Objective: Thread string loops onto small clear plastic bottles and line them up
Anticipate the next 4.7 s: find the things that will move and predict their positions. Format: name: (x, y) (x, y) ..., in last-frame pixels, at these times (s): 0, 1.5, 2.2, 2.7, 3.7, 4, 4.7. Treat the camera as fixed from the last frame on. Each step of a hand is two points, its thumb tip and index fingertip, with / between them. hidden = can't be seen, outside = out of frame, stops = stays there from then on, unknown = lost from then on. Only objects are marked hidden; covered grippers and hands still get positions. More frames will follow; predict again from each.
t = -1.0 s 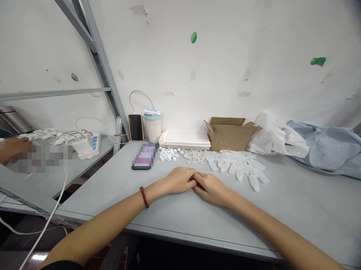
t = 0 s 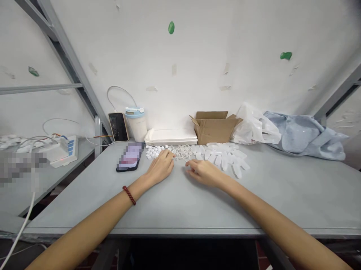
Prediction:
left hand: (171, 161)/(175, 158) (175, 150)/(177, 151) (172, 153)/(174, 154) (173, 148)/(175, 149) (174, 146)/(174, 147) (175, 146)/(174, 147) (174, 150)/(175, 152)
right hand: (189, 171)/(187, 169) (198, 162)/(198, 160) (199, 161)/(198, 160) (198, 161)/(198, 160) stops

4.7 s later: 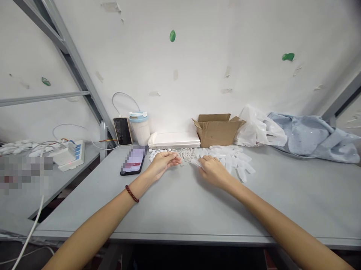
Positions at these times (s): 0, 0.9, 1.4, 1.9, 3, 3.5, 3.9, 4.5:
small clear plastic bottle: (195, 162) (188, 164) (188, 163) (188, 164) (188, 168) (181, 167) (156, 176) (154, 178)
white string loop: (180, 159) (184, 159) (185, 159) (188, 159) hidden hidden hidden hidden
left hand: (177, 154)/(178, 155) (184, 159)/(186, 159) (184, 160)/(187, 158) (184, 165)/(192, 159) (190, 175)/(193, 160) (181, 175)/(181, 160) (155, 185)/(158, 171) (153, 188)/(156, 173)
right hand: (201, 167)/(200, 167) (193, 169)/(189, 159) (193, 167)/(189, 158) (192, 168)/(189, 156) (190, 168)/(186, 161) (194, 166)/(189, 163) (194, 173)/(186, 170) (192, 173)/(188, 176)

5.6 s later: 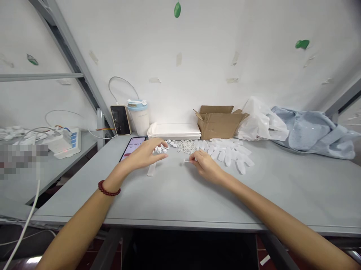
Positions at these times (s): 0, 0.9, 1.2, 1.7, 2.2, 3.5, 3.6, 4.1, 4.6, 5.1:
small clear plastic bottle: hidden (214, 154) (214, 155) (210, 156) (189, 162) (186, 163) (186, 163) (185, 162) (191, 163) (188, 163)
white string loop: hidden hidden (167, 151) (171, 154) (175, 156) (177, 159) (177, 160) (180, 160) (191, 155) hidden
left hand: (167, 155)/(167, 149) (178, 153)/(180, 154) (177, 152)/(176, 152) (178, 153)/(177, 155) (184, 157)/(184, 159) (185, 161)/(186, 163) (186, 161)/(186, 164) (187, 162)/(186, 166) (191, 171)/(193, 158) (189, 168)/(195, 157)
right hand: (193, 160)/(192, 164) (224, 150)/(213, 150) (221, 155)/(212, 153) (216, 157)/(209, 159) (189, 167)/(187, 162) (186, 167)/(185, 163) (186, 167)/(186, 161) (187, 165)/(185, 163) (188, 159)/(192, 157) (187, 161)/(190, 157)

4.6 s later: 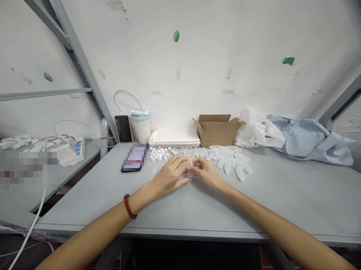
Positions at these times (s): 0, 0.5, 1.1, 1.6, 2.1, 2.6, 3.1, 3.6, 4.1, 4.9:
small clear plastic bottle: (190, 170) (188, 171) (156, 171) (158, 176) (158, 177) (157, 176) (156, 179) hidden hidden hidden
small clear plastic bottle: hidden hidden hidden hidden hidden hidden hidden hidden (196, 153) (207, 153)
left hand: (191, 179)/(192, 165) (189, 175)/(194, 164) (159, 180)/(163, 167) (156, 185)/(161, 171) (154, 186)/(160, 173) (153, 186)/(161, 172) (169, 174)/(166, 166) (167, 166)/(173, 166) (175, 165)/(179, 165) (189, 158)/(189, 162)
right hand: (188, 166)/(192, 164) (187, 168)/(190, 165) (199, 158)/(195, 157) (198, 163)/(192, 157) (200, 162)/(195, 157) (200, 162)/(196, 157) (205, 157)/(199, 152) (199, 152)/(194, 153) (198, 156)/(194, 150) (208, 145)/(211, 158)

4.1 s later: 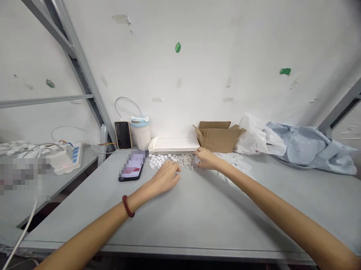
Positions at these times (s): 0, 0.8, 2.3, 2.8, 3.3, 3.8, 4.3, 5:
small clear plastic bottle: (197, 160) (209, 161) (192, 170) (193, 168) (194, 169) (187, 171) (165, 183) (163, 187)
left hand: (176, 173)/(179, 173) (190, 165)/(190, 170) (187, 168)/(190, 169) (189, 173)/(195, 166) (194, 177)/(197, 166) (187, 176)/(192, 163) (164, 193)/(168, 176) (160, 198)/(166, 181)
right hand: (199, 162)/(195, 157) (209, 152)/(213, 166) (192, 174)/(188, 164) (194, 171)/(190, 164) (193, 170)/(190, 167) (193, 171)/(190, 168) (203, 163)/(198, 161) (204, 163)/(198, 161)

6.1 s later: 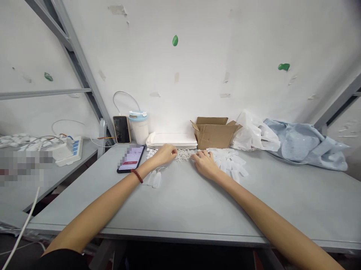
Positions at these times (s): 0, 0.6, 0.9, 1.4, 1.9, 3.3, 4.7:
small clear plastic bottle: hidden (195, 154) (195, 154) (195, 154) (195, 159) (183, 165) (186, 159)
white string loop: hidden (171, 152) (171, 152) (172, 152) (172, 153) (181, 159) (184, 154)
left hand: (175, 155)/(177, 158) (169, 151)/(170, 154) (170, 152)/(172, 155) (170, 153)/(172, 155) (170, 153)/(173, 154) (179, 160)/(183, 162) (181, 161)/(188, 159)
right hand: (198, 161)/(193, 158) (196, 156)/(195, 151) (201, 153)/(195, 150) (200, 155)/(198, 156) (192, 147)/(189, 147) (184, 171)/(183, 170) (187, 163)/(185, 157)

